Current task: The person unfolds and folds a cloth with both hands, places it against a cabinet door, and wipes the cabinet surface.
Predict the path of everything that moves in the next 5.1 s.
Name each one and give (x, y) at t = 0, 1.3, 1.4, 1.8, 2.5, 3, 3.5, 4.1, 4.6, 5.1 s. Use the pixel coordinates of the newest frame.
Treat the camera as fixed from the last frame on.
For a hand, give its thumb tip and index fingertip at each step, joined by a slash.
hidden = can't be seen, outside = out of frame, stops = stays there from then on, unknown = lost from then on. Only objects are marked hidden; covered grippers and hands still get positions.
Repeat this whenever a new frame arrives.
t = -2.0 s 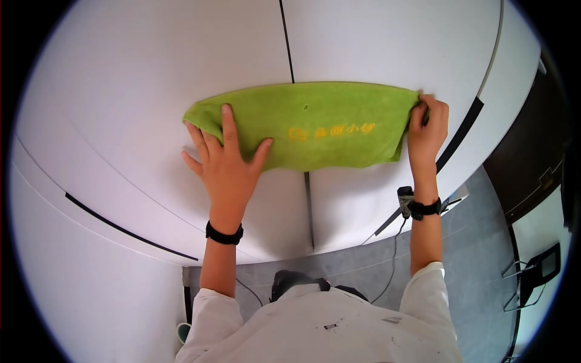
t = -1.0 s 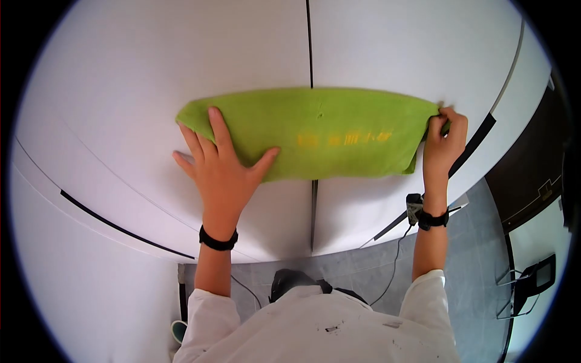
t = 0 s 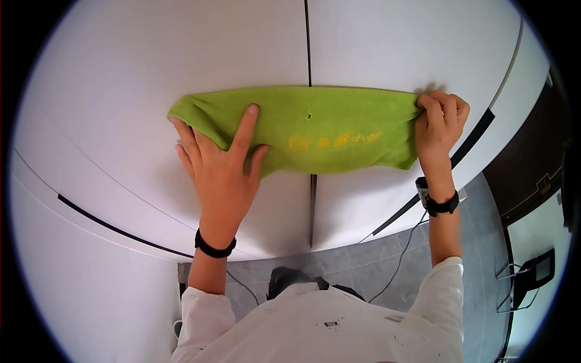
green cloth with yellow lettering: (305, 129) (317, 122) (316, 124) (313, 125) (322, 124) (332, 123) (337, 124) (313, 124) (302, 127) (302, 123)
left hand: (263, 148)/(253, 107) (303, 108)/(257, 98) (302, 109)/(256, 99) (280, 117)/(246, 103) (277, 124)/(302, 90) (286, 120)/(303, 88) (294, 118)/(307, 90) (287, 128)/(298, 103) (274, 115)/(288, 108) (279, 119)/(286, 113)
right hand: (430, 109)/(423, 97) (368, 101)/(397, 90) (368, 103)/(393, 96) (379, 104)/(403, 97) (381, 98)/(403, 92) (386, 100)/(400, 99) (379, 110)/(376, 101) (324, 112)/(327, 102) (319, 108)/(319, 107) (319, 114)/(317, 111)

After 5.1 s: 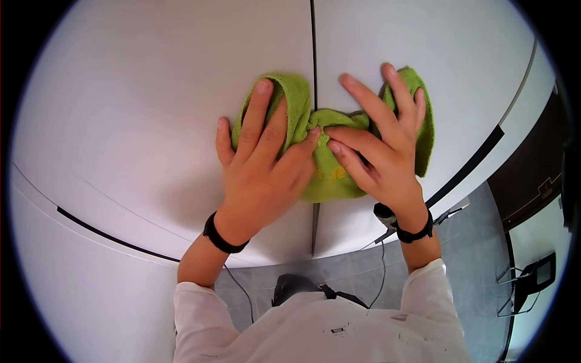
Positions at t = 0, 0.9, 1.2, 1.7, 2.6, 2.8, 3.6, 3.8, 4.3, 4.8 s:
green cloth with yellow lettering: (325, 150) (333, 164) (318, 147) (314, 140) (117, 218) (84, 213) (52, 201) (56, 204) (67, 187) (77, 185)
left hand: (300, 144)/(308, 138) (270, 207)/(253, 177) (241, 178)/(212, 152) (190, 165)/(185, 149) (82, 254)/(73, 248) (60, 240)/(55, 236) (58, 209)/(52, 210) (63, 212)/(55, 206) (71, 205)/(66, 195) (75, 187)/(70, 185)
right hand: (343, 141)/(341, 137) (390, 166)/(393, 139) (411, 127)/(409, 90) (425, 99)/(437, 88) (170, 115)/(131, 71) (112, 168)/(96, 156) (49, 186)/(36, 172) (51, 180)/(41, 174) (69, 181)/(55, 156) (77, 176)/(71, 173)

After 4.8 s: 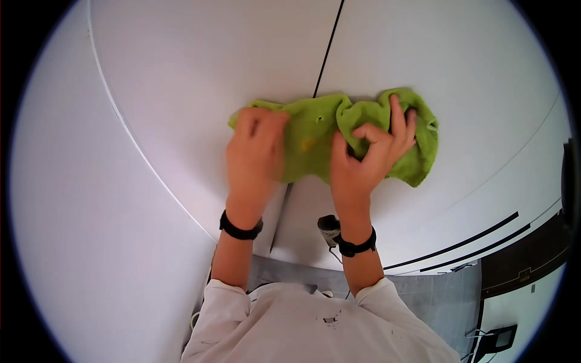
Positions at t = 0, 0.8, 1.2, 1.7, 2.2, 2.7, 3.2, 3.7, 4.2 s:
green cloth with yellow lettering: (327, 136) (316, 122) (313, 121) (322, 116) (466, 182) (507, 217) (506, 220) stops
left hand: (280, 126)/(275, 117) (300, 132)/(303, 118) (291, 133)/(293, 121) (284, 129)/(276, 105) (453, 188)/(464, 167) (501, 227)/(509, 215) (504, 221)/(509, 214) stops
right hand: (343, 126)/(357, 121) (323, 130)/(322, 120) (316, 131)/(314, 122) (331, 127)/(336, 100) (465, 196)/(479, 189) (511, 233)/(517, 230) (509, 225)/(514, 220) (512, 219)/(519, 219) (507, 217)/(511, 215)

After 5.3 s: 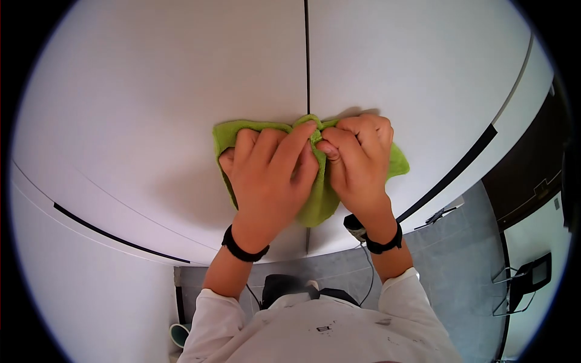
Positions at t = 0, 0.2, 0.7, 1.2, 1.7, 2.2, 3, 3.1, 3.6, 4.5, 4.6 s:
green cloth with yellow lettering: (318, 154) (318, 155) (311, 153) (297, 114) (287, 119) (380, 108) (492, 132) (488, 131) stops
left hand: (299, 147)/(308, 129) (304, 150)/(309, 132) (306, 158)/(303, 132) (293, 155)/(302, 117) (275, 179)/(280, 147) (363, 155)/(350, 96) (489, 149)/(498, 127) (488, 148)/(498, 128) (486, 136)/(487, 127) stops
right hand: (320, 143)/(327, 139) (325, 136)/(332, 133) (321, 151)/(323, 144) (331, 136)/(357, 94) (316, 105)/(322, 93) (411, 117)/(437, 105) (511, 143)/(515, 136) (506, 142)/(509, 135) (493, 136)/(494, 126) (488, 137)/(490, 132) (487, 138)/(489, 133)

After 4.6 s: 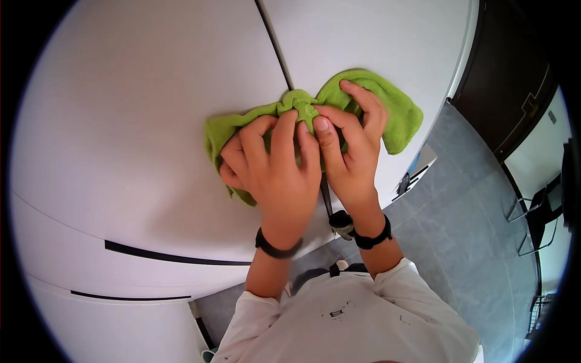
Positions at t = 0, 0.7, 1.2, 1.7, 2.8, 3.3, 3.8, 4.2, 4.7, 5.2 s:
green cloth with yellow lettering: (307, 118) (305, 123) (306, 121) (309, 127) (299, 122) (304, 130) (288, 151) (290, 138) (290, 133) (106, 173)
left hand: (302, 128)/(295, 119) (303, 137)/(295, 124) (303, 141)/(297, 128) (303, 147)/(297, 133) (276, 173)/(257, 136) (290, 170)/(265, 143) (267, 168)/(245, 148) (288, 165)/(261, 130) (286, 160)/(267, 125) (117, 193)/(77, 179)
right hand: (319, 121)/(320, 110) (316, 120)/(318, 112) (318, 123)/(316, 110) (323, 140)/(321, 116) (339, 121)/(347, 86) (339, 122)/(349, 111) (347, 141)/(354, 132) (322, 131)/(347, 97) (303, 130)/(337, 85) (123, 167)/(93, 116)

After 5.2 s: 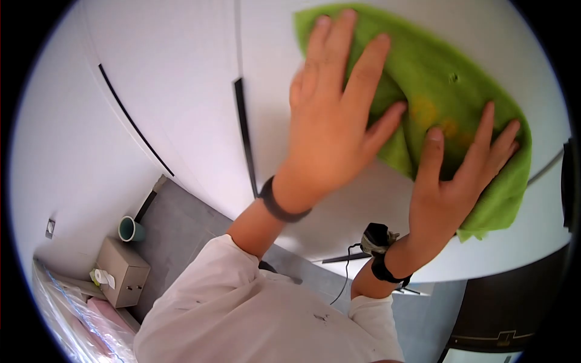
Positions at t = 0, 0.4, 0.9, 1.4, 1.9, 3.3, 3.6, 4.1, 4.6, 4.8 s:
green cloth with yellow lettering: (431, 104) (248, 26) (139, 74) (118, 94) (109, 88) (108, 81) (111, 82) (112, 87) stops
left hand: (386, 104)/(399, 49) (213, 73)/(182, 41) (138, 100)/(138, 89) (120, 121)/(119, 123) (105, 111)/(105, 111) (102, 101)/(105, 101) (105, 102)/(108, 103) (106, 106)/(108, 107) (105, 90)/(107, 91) (106, 89)/(109, 89)
right hand: (447, 131)/(492, 104) (273, 42)/outside (138, 56)/(142, 38) (111, 78)/(113, 70) (104, 81)/(106, 68) (104, 70)/(106, 73) (108, 71)/(107, 73) (106, 78)/(105, 80) stops

